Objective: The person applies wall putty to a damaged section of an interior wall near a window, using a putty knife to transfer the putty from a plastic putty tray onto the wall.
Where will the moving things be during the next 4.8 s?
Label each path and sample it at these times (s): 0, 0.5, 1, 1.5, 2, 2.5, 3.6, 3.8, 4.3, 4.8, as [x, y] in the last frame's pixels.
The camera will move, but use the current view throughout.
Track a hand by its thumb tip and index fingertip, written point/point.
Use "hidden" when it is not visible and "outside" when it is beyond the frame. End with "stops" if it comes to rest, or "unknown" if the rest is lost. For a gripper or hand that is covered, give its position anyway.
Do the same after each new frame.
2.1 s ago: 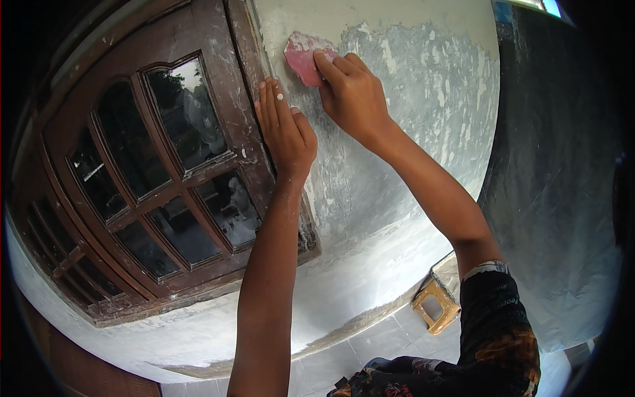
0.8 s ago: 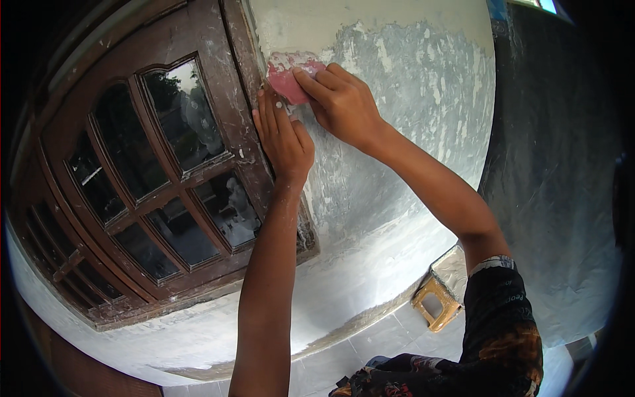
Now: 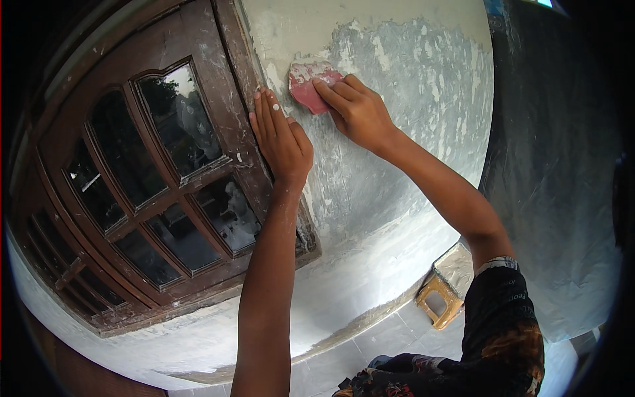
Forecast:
pink plastic putty scraper: [311, 85] [321, 83] [313, 75] [306, 49] [310, 31] [319, 19] [312, 39] [273, 78] [262, 71] [325, 35]
left hand: [288, 117]/[269, 89] [289, 119]/[267, 90] [288, 118]/[267, 90] [287, 118]/[269, 89] [287, 117]/[268, 90] [290, 117]/[270, 89] [231, 81]/[221, 53] [228, 70]/[223, 42] [239, 66]/[234, 39] [238, 68]/[233, 41]
right hand: [333, 98]/[316, 77] [343, 97]/[327, 75] [340, 91]/[324, 65] [330, 71]/[319, 46] [329, 66]/[318, 40] [337, 50]/[329, 29] [329, 65]/[322, 47] [304, 95]/[294, 73] [286, 96]/[279, 68] [333, 60]/[333, 49]

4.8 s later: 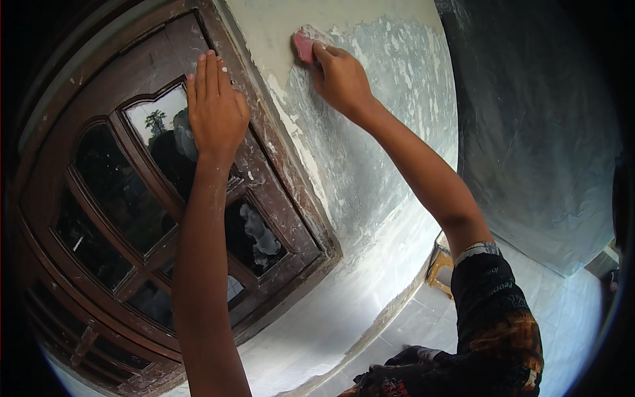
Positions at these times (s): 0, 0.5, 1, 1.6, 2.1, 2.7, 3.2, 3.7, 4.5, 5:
pink plastic putty scraper: [308, 46] [292, 67] [287, 72] [273, 77] [287, 57] [313, 33] [308, 34] [295, 49] [301, 31] [294, 33]
right hand: [319, 68]/[317, 58] [312, 86]/[302, 67] [306, 94]/[296, 74] [299, 94]/[288, 71] [305, 86]/[297, 62] [321, 65]/[316, 41] [316, 64]/[311, 45] [307, 79]/[298, 55] [313, 61]/[305, 38] [307, 68]/[299, 45]

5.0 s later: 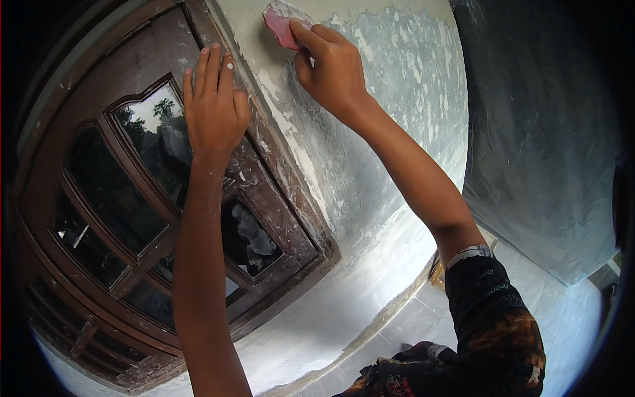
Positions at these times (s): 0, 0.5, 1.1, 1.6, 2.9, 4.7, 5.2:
pink plastic putty scraper: [284, 24] [284, 21] [275, 54] [283, 60] [337, 115] [468, 212] [460, 256]
right hand: [299, 61]/[289, 36] [298, 53]/[287, 29] [293, 86]/[283, 58] [301, 91]/[289, 66] [342, 136]/[331, 136] [469, 212]/[467, 214] [463, 259]/[461, 260]

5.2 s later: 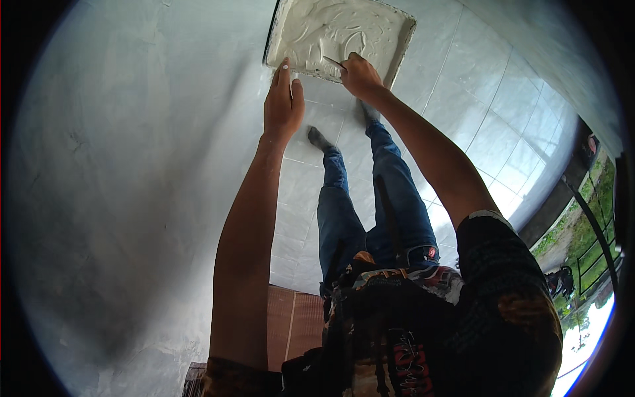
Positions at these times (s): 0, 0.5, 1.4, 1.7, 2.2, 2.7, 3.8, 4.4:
pink plastic putty scraper: [334, 63] [318, 94] [315, 62] [322, 64] [308, 73] [163, 328] hidden hidden
left hand: [295, 80]/[286, 60] [285, 105]/[274, 87] unknown
right hand: [343, 71]/[340, 69] [331, 104]/[318, 100] [315, 60]/[316, 57] [322, 65]/[324, 63] [325, 67]/[308, 66] [185, 340]/[154, 320] unknown

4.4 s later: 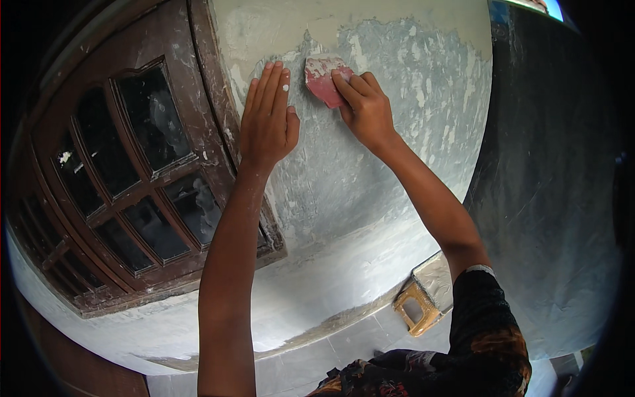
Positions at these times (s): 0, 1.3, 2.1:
pink plastic putty scraper: [325, 79] [309, 86] [320, 73]
left hand: [288, 108]/[285, 69] [274, 105]/[272, 68] [279, 104]/[277, 67]
right hand: [342, 101]/[333, 76] [330, 105]/[321, 80] [336, 96]/[328, 67]

